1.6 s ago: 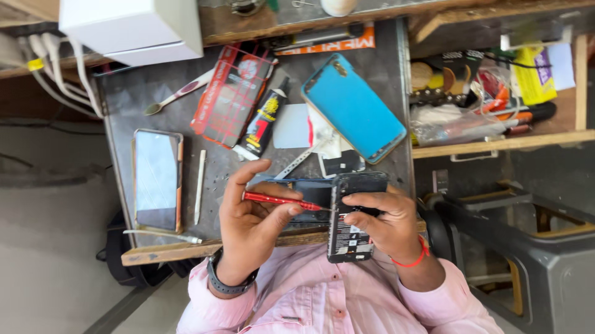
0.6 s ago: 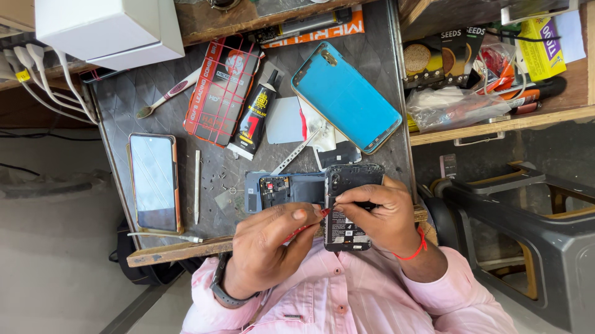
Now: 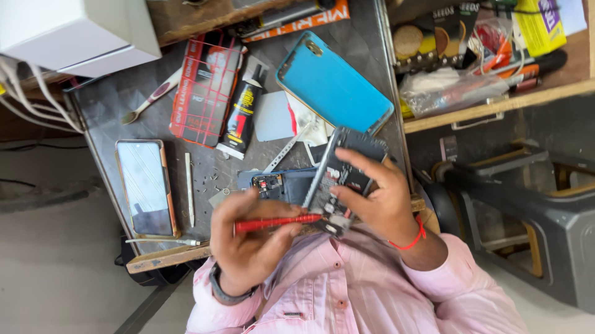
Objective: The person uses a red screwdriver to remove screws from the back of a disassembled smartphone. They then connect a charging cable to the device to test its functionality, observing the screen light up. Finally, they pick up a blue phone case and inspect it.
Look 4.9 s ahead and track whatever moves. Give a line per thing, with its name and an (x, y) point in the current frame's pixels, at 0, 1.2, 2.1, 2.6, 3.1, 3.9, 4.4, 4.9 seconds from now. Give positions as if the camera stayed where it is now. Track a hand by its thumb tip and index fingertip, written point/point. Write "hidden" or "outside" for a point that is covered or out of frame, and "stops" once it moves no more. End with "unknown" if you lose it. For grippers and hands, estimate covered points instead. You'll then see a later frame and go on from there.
red screwdriver: (277, 223) (318, 222) (319, 227) (317, 233) (321, 227) (323, 225) (225, 228) (128, 230)
black smartphone with exposed battery: (344, 181) (362, 158) (363, 156) (362, 157) (362, 158) (362, 156) (359, 155) (363, 186)
left hand: (294, 224)/(253, 189) (324, 233)/(337, 220) (330, 249)/(347, 238) (333, 252)/(353, 237) (337, 239)/(356, 227) (339, 237)/(360, 234) (328, 245)/(354, 239) (143, 217)/(78, 217)
right hand: (336, 192)/(338, 158) (360, 170)/(374, 134) (365, 168)/(378, 134) (365, 168)/(377, 135) (363, 168)/(375, 133) (364, 167)/(376, 132) (363, 163)/(376, 127) (369, 168)/(389, 138)

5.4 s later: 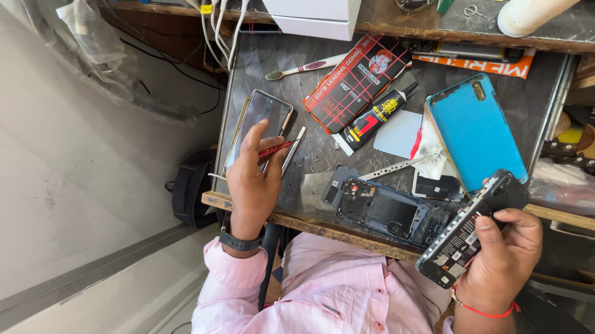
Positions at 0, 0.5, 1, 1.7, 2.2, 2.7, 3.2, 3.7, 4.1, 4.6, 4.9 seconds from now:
red screwdriver: (271, 151) (272, 150) (270, 159) (277, 160) (282, 152) (361, 201) (383, 214) (392, 229) (395, 222) (502, 220) (507, 218)
black smartphone with exposed battery: (472, 229) (472, 229) (469, 229) (467, 230) (466, 230) (446, 235) (447, 242) (452, 242) (451, 240) (440, 247) (438, 246)
left hand: (283, 148)/(264, 122) (283, 149)/(263, 122) (281, 157)/(262, 129) (291, 157)/(274, 132) (292, 151)/(275, 125) (363, 202)/(352, 164) (386, 218)/(376, 184) (395, 232)/(385, 209) (404, 227)/(385, 202) (487, 226)/(507, 218) (490, 224)/(512, 216)
right hand: (480, 218)/(498, 220) (474, 221)/(487, 219) (476, 223)/(487, 219) (480, 224)/(484, 220) (476, 222)/(481, 218) (437, 235)/(444, 227) (432, 243)/(439, 237) (439, 242)/(445, 236) (432, 241)/(445, 225) (432, 239)/(431, 230) (428, 236)/(429, 226)

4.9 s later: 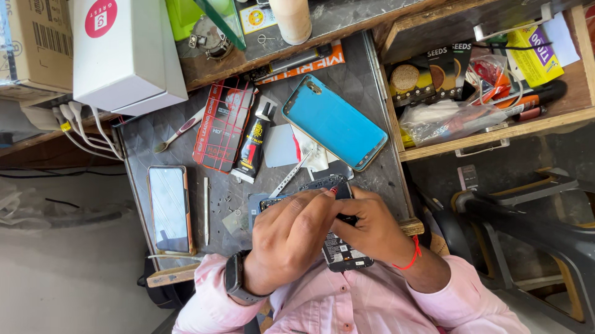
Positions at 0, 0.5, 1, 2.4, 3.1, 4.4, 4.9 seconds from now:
red screwdriver: (332, 192) (341, 190) (343, 191) (272, 191) (230, 185) (124, 330) (183, 302)
black smartphone with exposed battery: (341, 227) (345, 240) (346, 243) (330, 244) (281, 212) (287, 213) (289, 212)
left hand: (331, 200)/(325, 192) (334, 217)/(373, 192) (332, 218)/(383, 204) (299, 211)/(304, 191) (257, 196)/(251, 176) (126, 309)/(136, 308) (180, 302)/(177, 285)
right hand: (330, 223)/(326, 214) (329, 221)/(334, 215) (330, 221)/(330, 204) (315, 212)/(278, 180) (296, 196)/(263, 203) (306, 196)/(257, 194) (303, 201)/(267, 197)

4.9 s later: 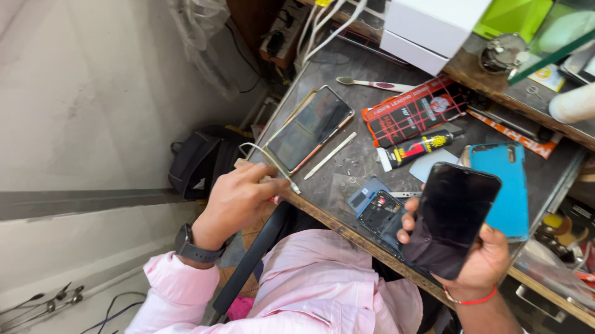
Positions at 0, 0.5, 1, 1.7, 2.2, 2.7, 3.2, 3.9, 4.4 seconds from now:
red screwdriver: (276, 199) (296, 193) (297, 188) (356, 223) (432, 245) (444, 245) (442, 244) (442, 244) (445, 252)
black smartphone with exposed battery: (450, 221) (465, 220) (480, 225) (499, 225) (558, 235) (546, 233) (553, 236) (582, 249) outside
white charging cable: (272, 161) (271, 170) (276, 164) (374, 242) (447, 272) (457, 274) stops
left hand: (271, 196)/(287, 182) (288, 187)/(298, 186) (285, 187)/(296, 182) (383, 246)/(384, 249) (463, 267)/(465, 274) (475, 266)/(474, 277) (476, 266)/(470, 277) (472, 270)/(467, 279) (470, 282)/(466, 281)
right hand: (489, 227)/(430, 192) (510, 226)/(450, 189) (524, 232)/(467, 189) (571, 236)/(486, 189) outside/(581, 201) outside/(565, 199) outside/(564, 202) outside/(582, 222) outside/(572, 222)

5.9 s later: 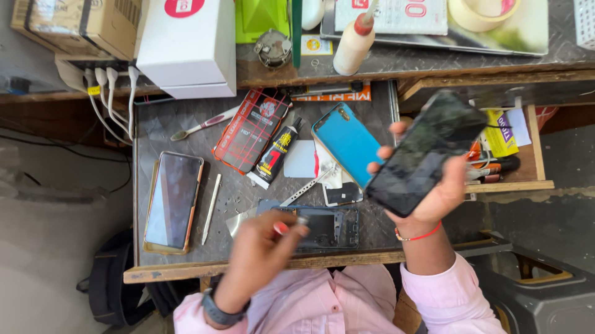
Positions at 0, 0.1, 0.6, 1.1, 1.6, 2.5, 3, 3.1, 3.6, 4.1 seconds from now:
red screwdriver: (280, 229) (258, 213) (307, 170) (277, 158) (286, 160) (284, 165) (283, 168) (285, 169) (281, 170) (261, 164)
black smartphone with exposed battery: (426, 152) (394, 160) (344, 175) (312, 151) (323, 156) (325, 163) (326, 165) (328, 165) (326, 174) (313, 190)
blue phone case: (351, 145) (351, 145) (351, 145) (358, 145) (364, 140) (347, 150) (344, 152) (336, 158) (326, 169) (311, 185)
white charging cable: (299, 223) (287, 247) hidden hidden hidden hidden hidden hidden hidden hidden
left hand: (302, 228)/(298, 225) (282, 212)/(270, 192) (335, 186)/(341, 172) (307, 162)/(311, 154) (318, 169)/(318, 166) (317, 175)/(300, 136) (314, 176)/(303, 135) (314, 177)/(306, 136) (303, 167)/(301, 136) (291, 171)/(293, 155)
right hand: (467, 159)/(419, 129) (423, 155)/(381, 137) (379, 172)/(351, 140) (352, 177)/(376, 127) (375, 150)/(372, 139) (351, 168)/(341, 145) (352, 168)/(337, 150) (346, 168)/(332, 151) (334, 184)/(322, 162) (322, 200)/(314, 177)

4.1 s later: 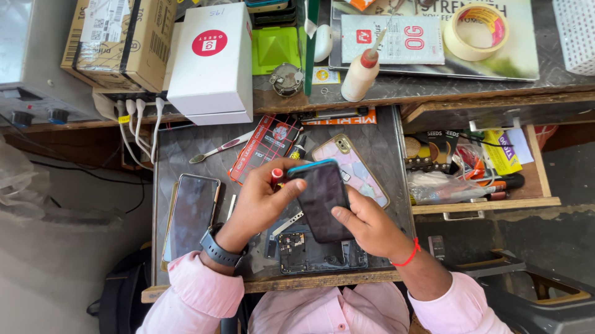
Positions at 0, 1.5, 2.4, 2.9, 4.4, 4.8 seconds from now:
red screwdriver: (276, 176) (275, 185) (270, 207) (266, 201) (278, 194) (275, 193)
black smartphone with exposed battery: (324, 201) (316, 194) (317, 201) (309, 200) stops
blue phone case: (323, 198) (314, 196) (316, 203) (307, 204) (305, 197) (304, 196)
left hand: (304, 183)/(306, 168) (302, 185)/(296, 179) (300, 205)/(299, 193) (296, 206)/(295, 194) (296, 193)/(302, 191) (295, 190)/(304, 193)
right hand: (333, 211)/(325, 190) (340, 214)/(335, 193) (341, 214)/(334, 198) (340, 216)/(329, 199) (330, 225)/(303, 207) (331, 219)/(314, 201)

